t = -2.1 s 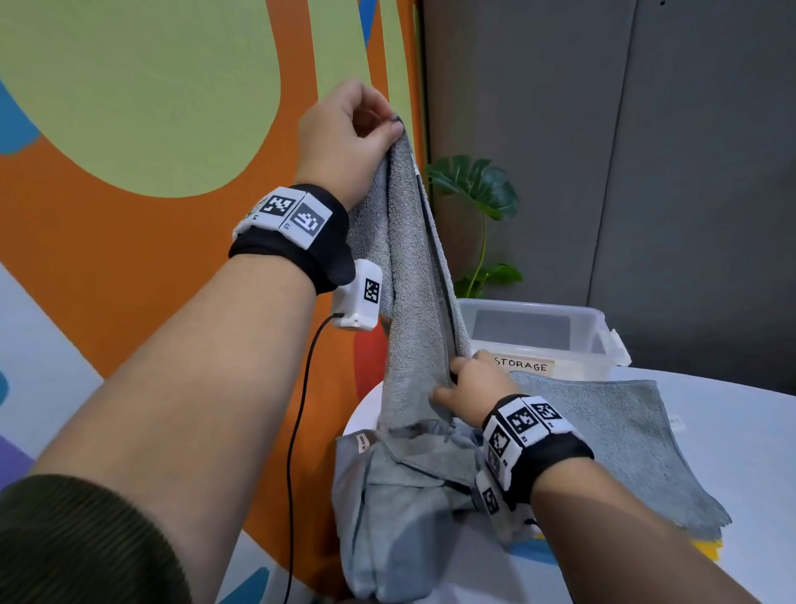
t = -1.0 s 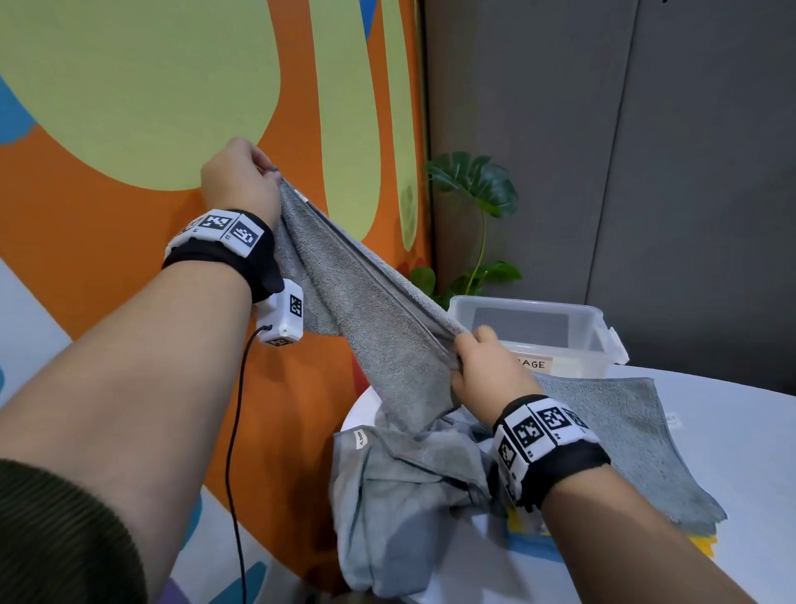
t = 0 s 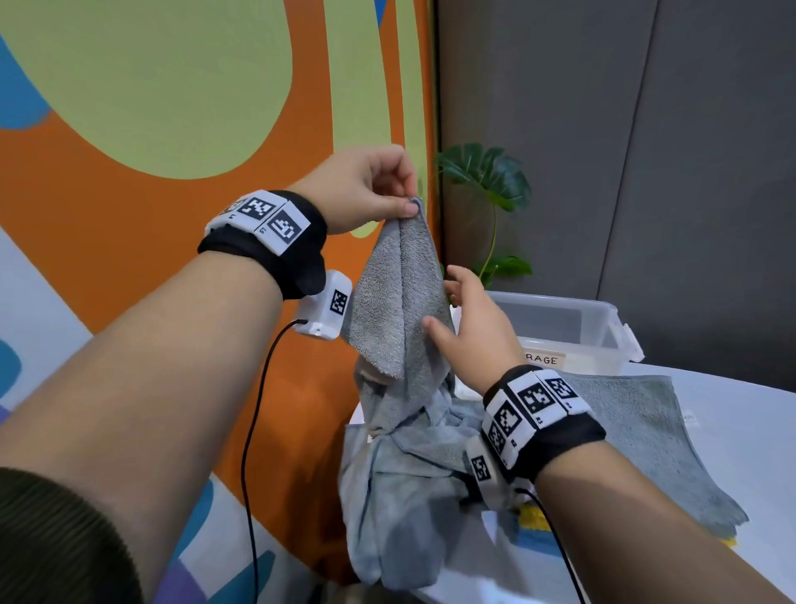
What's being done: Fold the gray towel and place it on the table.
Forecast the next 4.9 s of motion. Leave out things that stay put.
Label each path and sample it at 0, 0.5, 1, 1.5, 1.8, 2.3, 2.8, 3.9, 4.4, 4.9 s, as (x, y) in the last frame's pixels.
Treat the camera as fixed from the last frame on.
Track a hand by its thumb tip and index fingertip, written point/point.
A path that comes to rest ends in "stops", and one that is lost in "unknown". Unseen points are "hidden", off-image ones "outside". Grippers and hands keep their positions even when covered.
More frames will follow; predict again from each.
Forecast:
gray terry towel: (398, 299) (399, 307) (411, 283) (391, 299) (390, 310) (386, 320) (381, 317) (403, 297) (430, 298) (433, 339)
left hand: (413, 212)/(413, 198) (429, 219)/(428, 208) (415, 180)/(412, 167) (311, 163)/(326, 160) (289, 177)/(303, 178) (285, 179)/(303, 179) (283, 165)/(300, 166) (264, 180)/(280, 176) (270, 213)/(282, 207) (289, 239)/(303, 237)
right hand: (425, 314)/(445, 270) (422, 313)/(423, 285) (442, 336)/(443, 346) (471, 353)/(482, 366) (483, 348)/(491, 353) (467, 363)/(476, 370) (469, 365)/(472, 360) (537, 322)/(526, 316) (587, 287)/(581, 279) (573, 286)/(581, 279)

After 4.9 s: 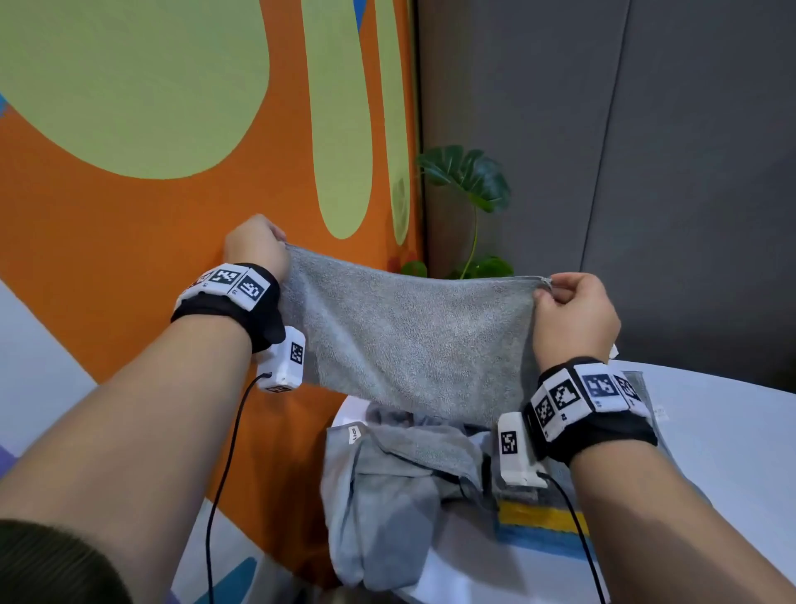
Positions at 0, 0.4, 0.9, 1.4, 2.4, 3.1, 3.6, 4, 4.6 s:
gray terry towel: (413, 339) (436, 362) (476, 377) (487, 392) (480, 369) (507, 407) (502, 422) (503, 415) (495, 411)
left hand: (267, 240)/(282, 238) (338, 259)/(341, 252) (462, 306)/(452, 304) (480, 324)/(476, 319) (430, 358)/(431, 350) (465, 370)/(453, 370) (458, 427)/(447, 401) (446, 411)/(446, 398) (459, 430)/(440, 396)
right hand: (548, 285)/(556, 278) (521, 290)/(530, 295) (478, 316)/(483, 316) (480, 329)/(486, 322) (552, 310)/(554, 304) (556, 361)/(563, 321) (554, 431)/(596, 455) (571, 414)/(594, 428) (556, 409)/(569, 394)

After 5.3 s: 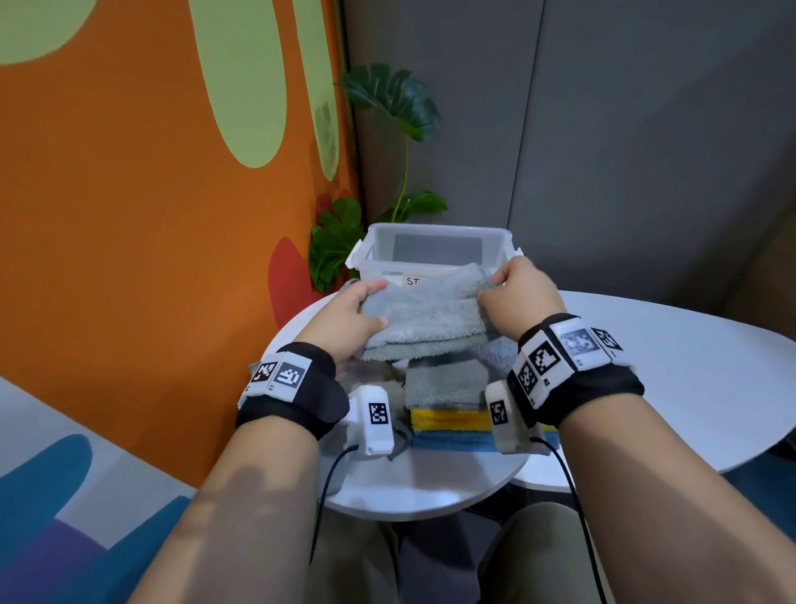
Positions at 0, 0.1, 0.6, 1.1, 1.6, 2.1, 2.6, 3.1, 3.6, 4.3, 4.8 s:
gray terry towel: (429, 311) (445, 298) (486, 337) (484, 340) (490, 344) (490, 343) (484, 342) (484, 349) (456, 340) stops
gray towel with tag: (348, 392) (348, 392) (348, 392) (348, 392) (348, 392) (348, 392) (348, 392) (348, 392) (348, 392) (305, 431) (282, 387)
left hand: (385, 321)/(387, 280) (400, 306)/(399, 262) (415, 365)/(411, 327) (426, 360)/(427, 339) (431, 367)/(419, 354) (426, 346)/(438, 323) (437, 336)/(440, 303) (445, 366)/(435, 331) (348, 371)/(340, 353) (306, 400)/(294, 395) (263, 332)/(265, 343)
right hand: (495, 289)/(495, 280) (518, 278)/(523, 267) (532, 347)/(536, 353) (525, 338)/(543, 323) (535, 354)/(542, 359) (552, 328)/(568, 322) (513, 308)/(526, 292) (464, 351)/(504, 322) (446, 336)/(461, 302) (343, 405)/(347, 401) (376, 284)/(347, 273)

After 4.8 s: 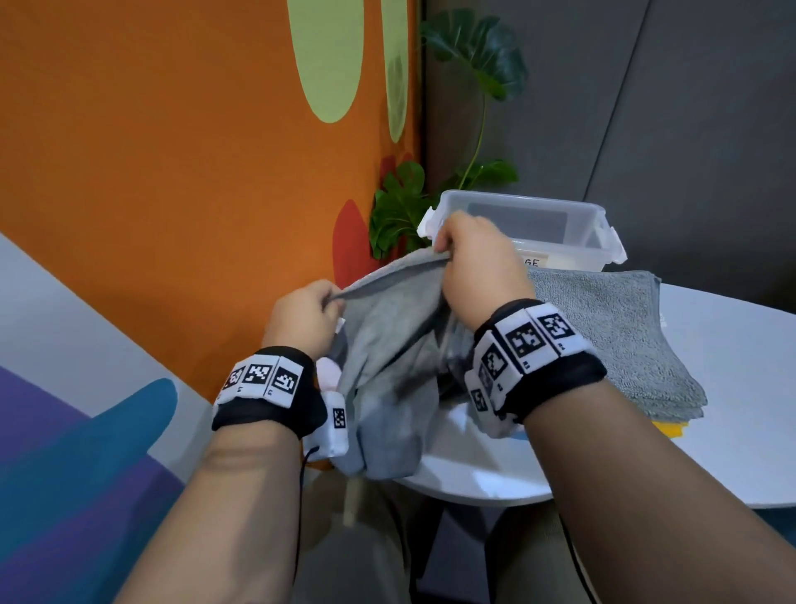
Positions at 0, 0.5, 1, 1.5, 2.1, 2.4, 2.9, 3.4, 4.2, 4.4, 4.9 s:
gray towel with tag: (392, 361) (405, 352) (422, 361) (418, 364) (434, 348) (437, 336) (409, 305) (414, 331) (394, 313) (389, 273) (378, 126)
left hand: (339, 297)/(340, 308) (350, 284)/(346, 304) (420, 291)/(413, 269) (386, 283)/(400, 263) (403, 263)/(406, 234) (427, 296)/(413, 275) (347, 215)/(330, 212) (378, 242)/(354, 184) (385, 167)/(394, 168) (377, 112)/(391, 107) outside
right hand: (470, 255)/(439, 241) (476, 243)/(480, 262) (419, 270)/(435, 256) (429, 284)/(416, 259) (454, 233)/(422, 215) (463, 216)/(436, 195) (484, 187)/(464, 165) (452, 214)/(440, 193) (417, 218)/(418, 256) (388, 255)/(412, 274) (424, 254)/(438, 266)

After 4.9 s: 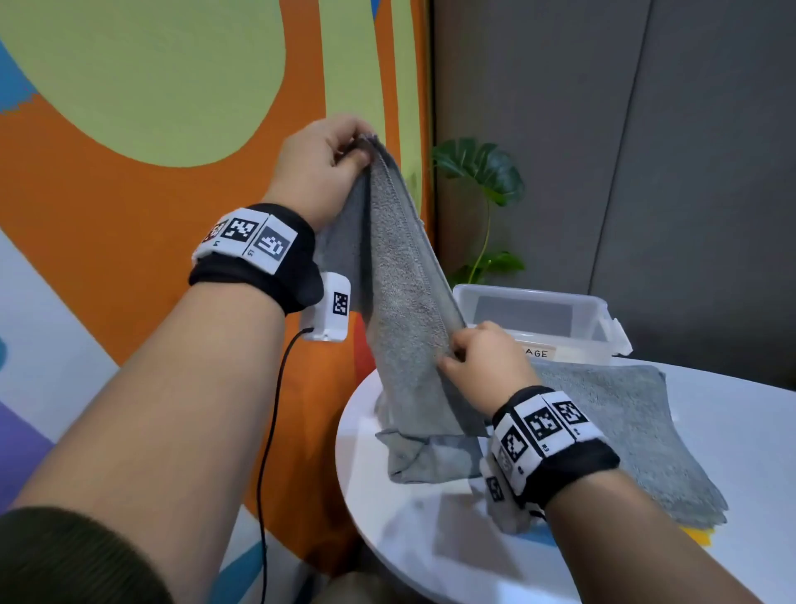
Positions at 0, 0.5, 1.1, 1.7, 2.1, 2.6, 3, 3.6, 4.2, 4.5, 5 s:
gray towel with tag: (404, 299) (398, 289) (394, 298) (415, 405) (432, 423) (443, 418) (447, 404) (446, 366) (495, 365) (554, 384) (572, 408)
left hand: (362, 150)/(378, 144) (280, 138)/(285, 135) (260, 162)/(259, 157) (315, 297)/(314, 307) (426, 344)/(418, 347) (437, 325)/(439, 341) (415, 366)/(421, 331) (393, 330)/(377, 318) (433, 320)/(448, 298) (494, 367)/(494, 318) (510, 420)/(506, 368)
right hand: (439, 353)/(452, 364) (490, 330)/(497, 349) (519, 317)/(530, 314) (506, 330)/(513, 343) (450, 342)/(462, 357) (446, 334)/(450, 341) (454, 345)/(429, 332) (522, 324)/(487, 320) (552, 344)/(562, 292) (618, 347)/(626, 305) (610, 413)/(637, 433)

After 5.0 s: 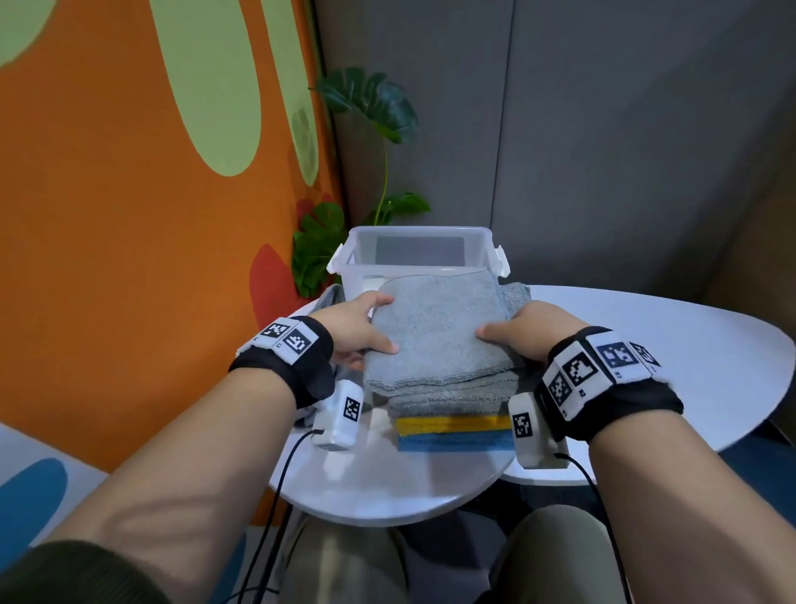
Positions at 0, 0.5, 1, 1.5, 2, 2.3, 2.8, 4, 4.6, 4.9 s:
gray towel with tag: (440, 328) (463, 326) (455, 327) (457, 339) (452, 327) stops
gray microfiber towel: (333, 305) (333, 305) (333, 305) (333, 305) (333, 305) (325, 371) (302, 371) (272, 327) (267, 323) (304, 339)
left hand: (395, 349)/(392, 302) (418, 348)/(428, 303) (416, 360)/(420, 296) (404, 383)/(409, 310) (328, 390)/(318, 359) (294, 414)/(298, 390) (271, 334)/(293, 329) (221, 203)/(226, 214) (156, 219)/(163, 242) (281, 279)/(276, 269)
right hand: (477, 328)/(502, 342) (526, 356)/(535, 360) (468, 314)/(499, 287) (438, 368)/(495, 321) (396, 337)/(434, 306) (344, 340)/(370, 315) (320, 323)/(322, 295) (323, 279)/(344, 299) (350, 248)/(358, 260) (313, 280)/(328, 277)

